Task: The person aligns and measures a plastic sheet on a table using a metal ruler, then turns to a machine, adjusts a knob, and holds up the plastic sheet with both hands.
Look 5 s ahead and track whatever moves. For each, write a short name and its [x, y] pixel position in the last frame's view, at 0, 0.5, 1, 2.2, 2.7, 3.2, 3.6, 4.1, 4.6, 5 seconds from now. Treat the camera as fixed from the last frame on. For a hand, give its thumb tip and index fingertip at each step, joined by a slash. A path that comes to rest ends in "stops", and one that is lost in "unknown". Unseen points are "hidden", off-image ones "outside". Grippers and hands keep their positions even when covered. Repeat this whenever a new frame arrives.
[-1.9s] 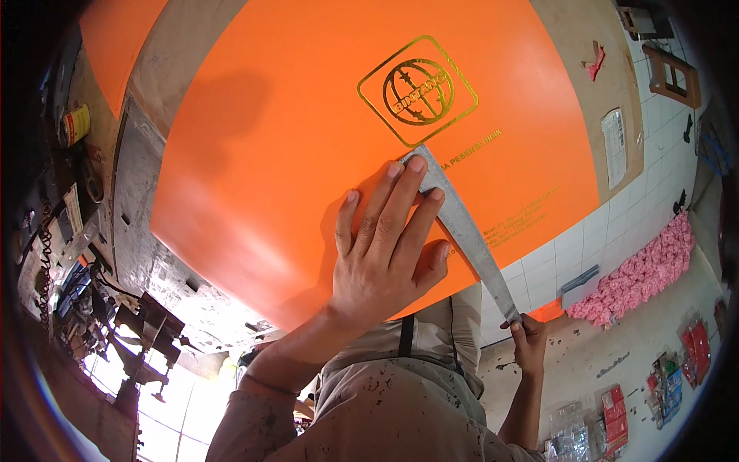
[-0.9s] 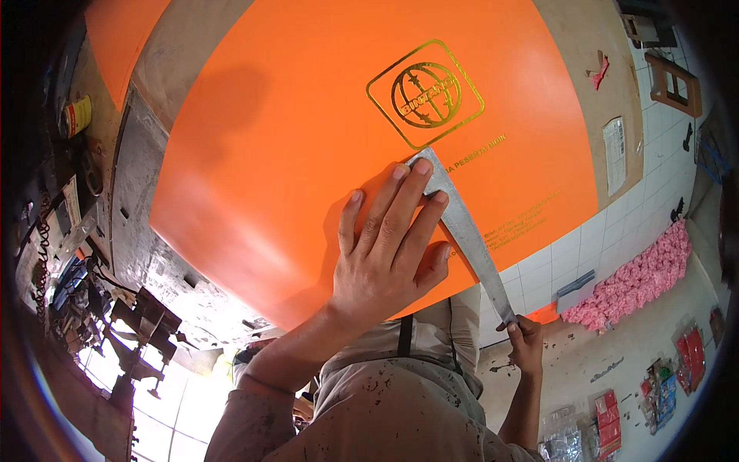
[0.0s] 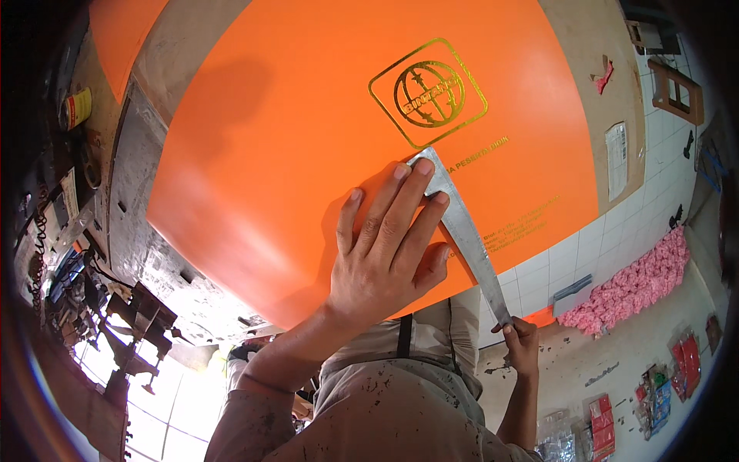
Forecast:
long metal ruler: [471, 245] [494, 233] [638, 177] [623, 161] [620, 179] [294, 62] [500, 285] [500, 285] [500, 285] [387, 159]
left hand: [439, 241]/[433, 199] [437, 236]/[392, 170] [421, 250]/[376, 178] [413, 326]/[413, 321] [335, 334]/[339, 329] [282, 288]/[288, 285] [274, 282]/[276, 278] [288, 278]/[290, 274] [266, 290]/[271, 288] [294, 325]/[305, 311]
right hand: [504, 325]/[497, 332] [512, 314]/[504, 316] [586, 273]/[576, 272] [570, 171]/[579, 158] [583, 169]/[591, 160] [455, 98]/[486, 65] unknown

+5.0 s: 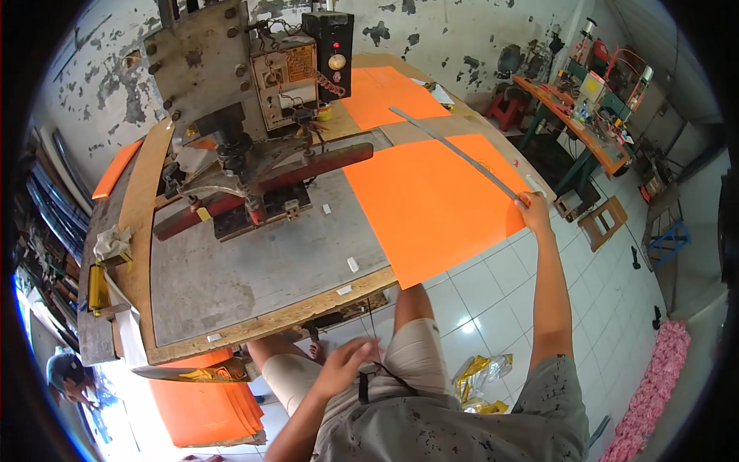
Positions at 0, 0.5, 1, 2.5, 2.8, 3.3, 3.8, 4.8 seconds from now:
orange plastic sheet with gold logo: [441, 199] [442, 197] [446, 216] [292, 325] [289, 327] [289, 334] [288, 331] [286, 323]
long metal ruler: [473, 163] [477, 148] [505, 159] [480, 154] stops
left hand: [365, 345]/[375, 343] [427, 277]/[437, 282] [439, 295]/[450, 301] [196, 367]/[176, 349] [188, 363]/[168, 345] [180, 372]/[176, 359] [180, 373]/[175, 360] [169, 362]/[161, 350]
right hand: [516, 202]/[522, 197] [530, 191]/[532, 187] [540, 205]/[551, 201] [399, 307]/[406, 273] [392, 312]/[396, 282] [388, 315]/[389, 288] [387, 320]/[390, 290] [393, 312]/[394, 282]

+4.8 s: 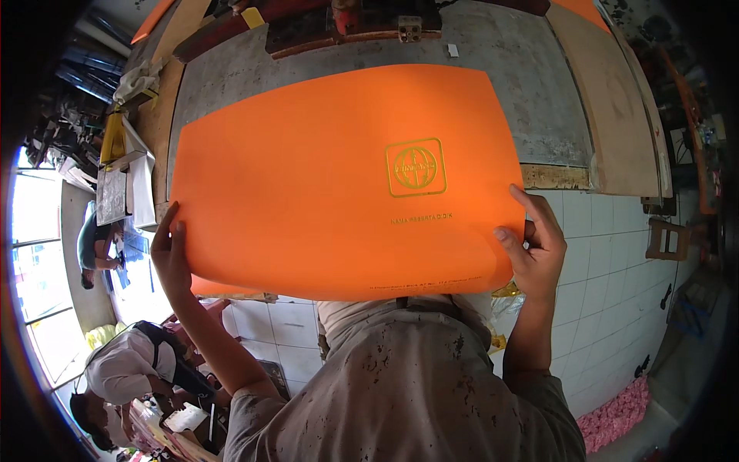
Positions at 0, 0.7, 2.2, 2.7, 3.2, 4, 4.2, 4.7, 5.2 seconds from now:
orange plastic sheet with gold logo: [343, 185] [329, 149] [347, 173] [350, 174] [348, 186] stops
left hand: [178, 222]/[172, 205] [182, 198]/[167, 189] [276, 289]/[299, 267] [363, 260]/[419, 258] [357, 270]/[425, 276] [367, 262]/[439, 268] [371, 263]/[439, 270] [372, 262]/[443, 275] [367, 266]/[436, 269]
right hand: [495, 228]/[512, 188] [493, 183]/[499, 155] [503, 269]/[495, 238] [512, 219]/[489, 211] [515, 212]/[503, 207] unknown

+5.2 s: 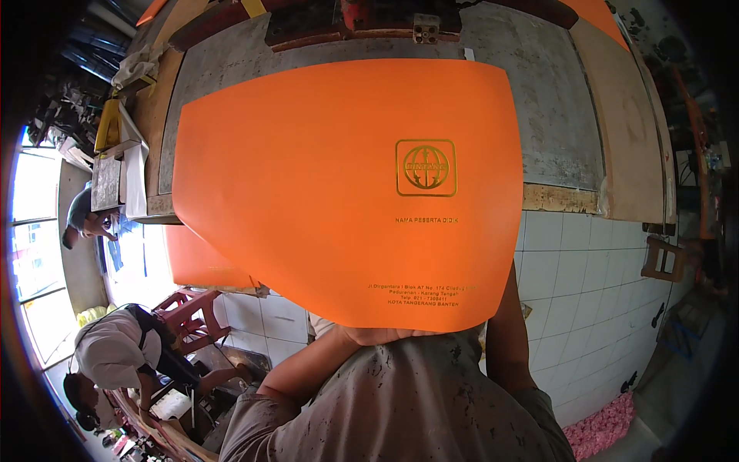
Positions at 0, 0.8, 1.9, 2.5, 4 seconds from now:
orange plastic sheet with gold logo: [351, 188] [351, 189] [352, 190] [352, 190] [349, 239]
left hand: [361, 275]/[432, 283] [364, 278]/[429, 283] [366, 279]/[430, 285] [378, 282]/[427, 292] [138, 250]/[143, 208]

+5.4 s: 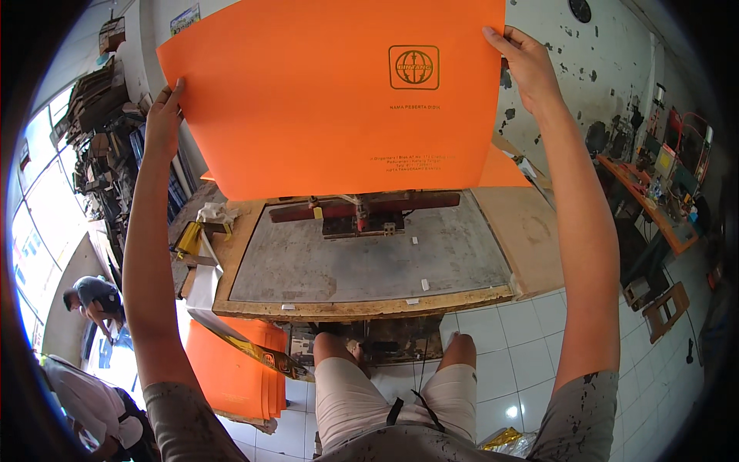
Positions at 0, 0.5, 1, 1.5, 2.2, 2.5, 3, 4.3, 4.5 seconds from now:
orange plastic sheet with gold logo: [337, 92] [337, 79] [341, 74] [329, 86] [331, 87] [330, 87] [332, 88] [335, 95] [336, 95]
left hand: [179, 79]/[187, 80] [179, 60]/[187, 61] [177, 59]/[185, 59] [171, 74]/[179, 74] [172, 73]/[180, 73] [172, 72]/[180, 71] [173, 72]/[181, 72] [174, 78]/[183, 75] [175, 78]/[185, 75]
right hand: [485, 34]/[481, 33] [490, 11]/[485, 16] [493, 9]/[487, 10] [481, 20]/[474, 18] [481, 19]/[474, 18] [481, 19]/[474, 17] [483, 18]/[477, 17] [485, 26]/[478, 23] [486, 28]/[480, 25]

